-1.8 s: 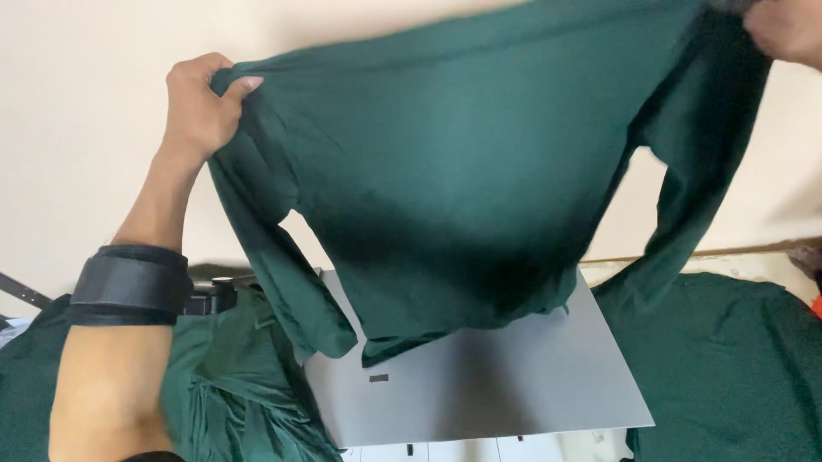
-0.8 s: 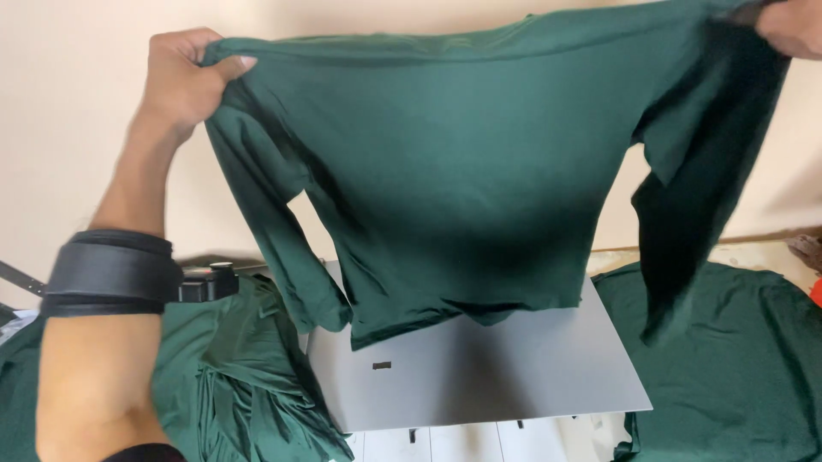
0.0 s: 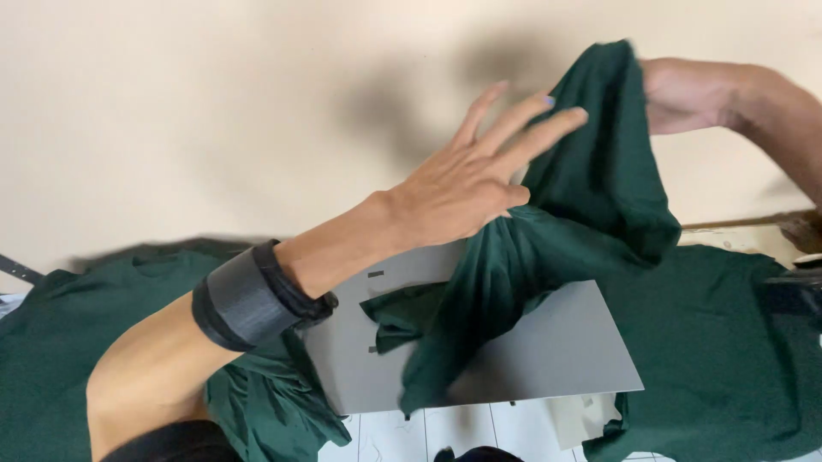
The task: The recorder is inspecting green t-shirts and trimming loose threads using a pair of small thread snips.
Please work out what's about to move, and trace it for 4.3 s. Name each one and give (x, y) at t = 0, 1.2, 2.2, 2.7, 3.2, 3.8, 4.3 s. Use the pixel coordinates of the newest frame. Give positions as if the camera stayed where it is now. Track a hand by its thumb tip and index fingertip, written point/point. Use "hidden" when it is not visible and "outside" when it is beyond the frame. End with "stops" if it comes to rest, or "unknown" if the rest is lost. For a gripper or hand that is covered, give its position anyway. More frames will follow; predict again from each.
dark green long-sleeved shirt: (559, 218) (457, 259) (478, 210) (450, 230) (429, 304) (446, 264) (439, 288)
left hand: (522, 226)/(516, 214) (440, 144)/(423, 155) (328, 178)/(334, 172) (320, 172)/(335, 133) (276, 141)/(280, 144) (283, 169)/(269, 151) (358, 185)/(354, 169)
right hand: (588, 78)/(558, 101) (474, 227)/(456, 160) (670, 152)/(648, 144) unknown

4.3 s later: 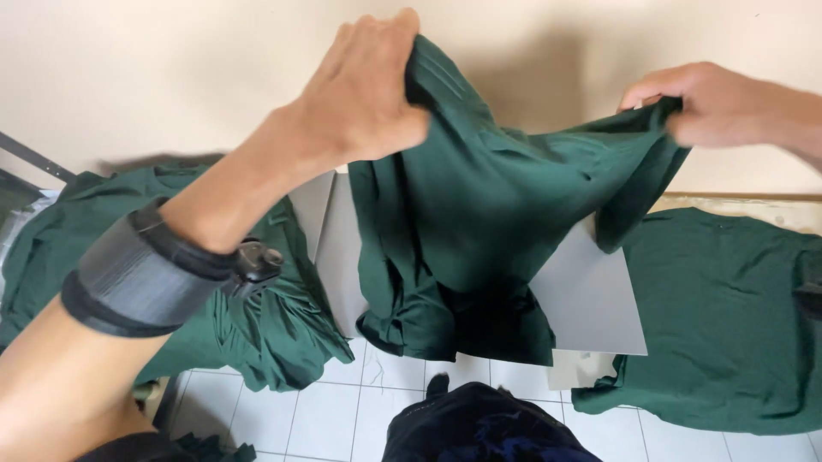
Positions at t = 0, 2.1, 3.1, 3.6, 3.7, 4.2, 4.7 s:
dark green long-sleeved shirt: (482, 218) (498, 197) (529, 141) (533, 133) (533, 140) (516, 241) (512, 311)
left hand: (409, 83)/(407, 61) (509, 90)/(500, 72) (352, 114)/(357, 104) (338, 75)/(343, 89) (341, 78)/(340, 98) (376, 249)/(358, 252) (390, 257)/(390, 238)

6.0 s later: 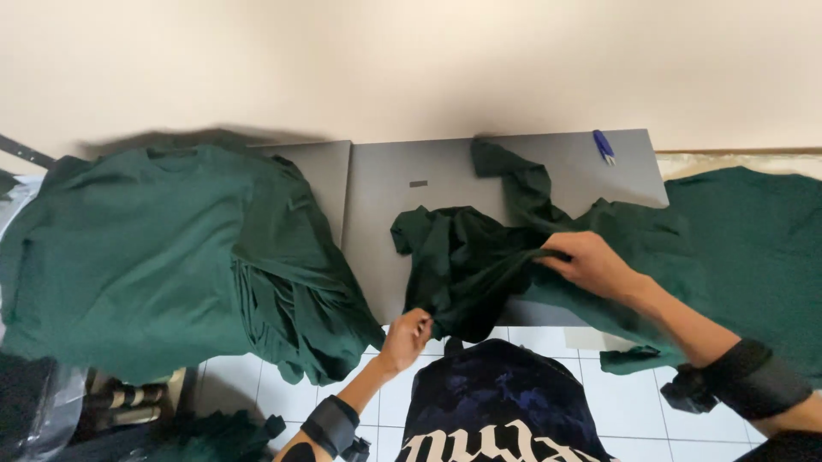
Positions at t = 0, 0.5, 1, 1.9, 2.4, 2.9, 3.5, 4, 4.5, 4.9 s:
dark green long-sleeved shirt: (514, 263) (527, 222) (525, 222) (498, 203) (646, 154) (699, 176) (573, 264) (555, 258) (501, 233) (467, 262)
left hand: (427, 322)/(425, 320) (379, 159)/(373, 166) (368, 187)/(371, 172) (192, 93)/(193, 95) (584, 227)/(566, 153) (610, 172)/(595, 160) (599, 208)/(621, 192) (566, 132)/(558, 141) (401, 114)/(398, 133) (402, 175)/(385, 201)
right hand: (542, 264)/(538, 255) (596, 215)/(612, 205) (649, 199)/(680, 183) (681, 230)/(679, 208) (798, 45)/(812, 63) (815, 64)/(792, 43) (606, 195)/(595, 186) (597, 235)/(610, 204) (600, 277)/(602, 295) (605, 252)/(619, 237)

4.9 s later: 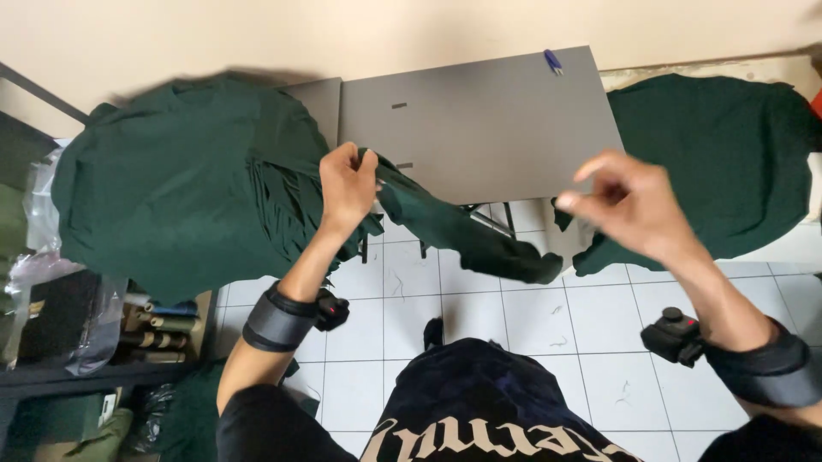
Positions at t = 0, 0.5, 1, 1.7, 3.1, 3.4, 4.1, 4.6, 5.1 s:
dark green long-sleeved shirt: (443, 225) (431, 219) (459, 223) (456, 247) (54, 214) (45, 191) (193, 211) (194, 212) (226, 142)
left hand: (375, 148)/(361, 173) (432, 139)/(426, 117) (430, 157)/(433, 135) (333, 207)/(333, 201) outside outside (155, 155)/(146, 160) (161, 183)/(150, 177) (190, 260)/(179, 250)
right hand: (565, 201)/(578, 186) (458, 267)/(452, 213) (506, 236)/(515, 233) (580, 213)/(588, 202) unknown

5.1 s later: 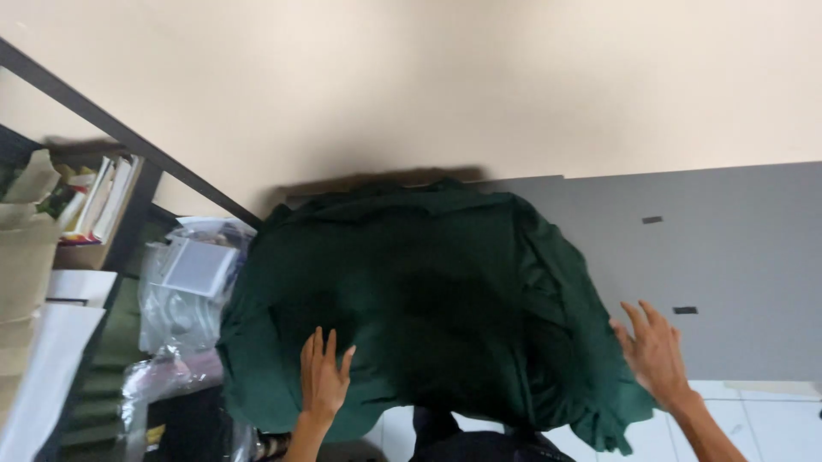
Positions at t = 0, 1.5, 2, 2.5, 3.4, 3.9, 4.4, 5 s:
left hand: (352, 348)/(336, 333) (526, 425)/(515, 409) (662, 345)/(645, 345) (765, 326)/(750, 314) (810, 330)/(799, 328) outside outside outside
right hand: (615, 330)/(627, 307) outside outside outside outside outside outside outside

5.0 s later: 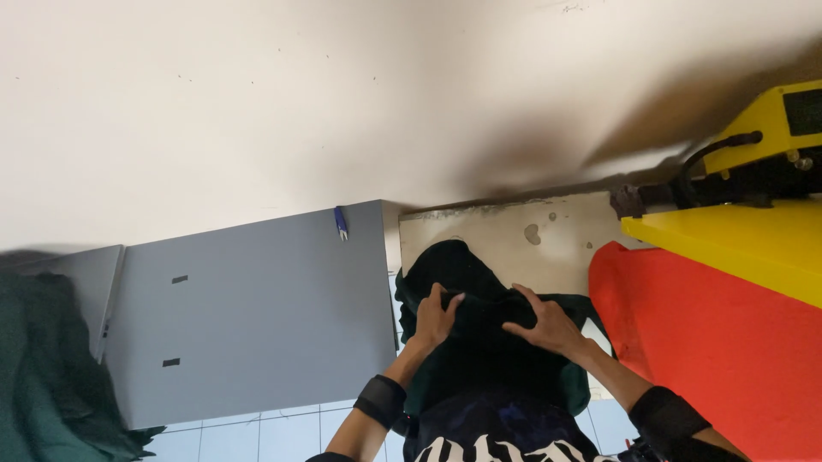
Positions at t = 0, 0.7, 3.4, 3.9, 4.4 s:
dark green long-sleeved shirt: (488, 334) (491, 342) (458, 221) (425, 253) (372, 280)
left hand: (458, 297)/(447, 294) (481, 342)/(473, 333) (145, 298)/(140, 277) outside (103, 296)/(109, 308)
right hand: (509, 326)/(513, 287) (517, 331)/(510, 329) unknown

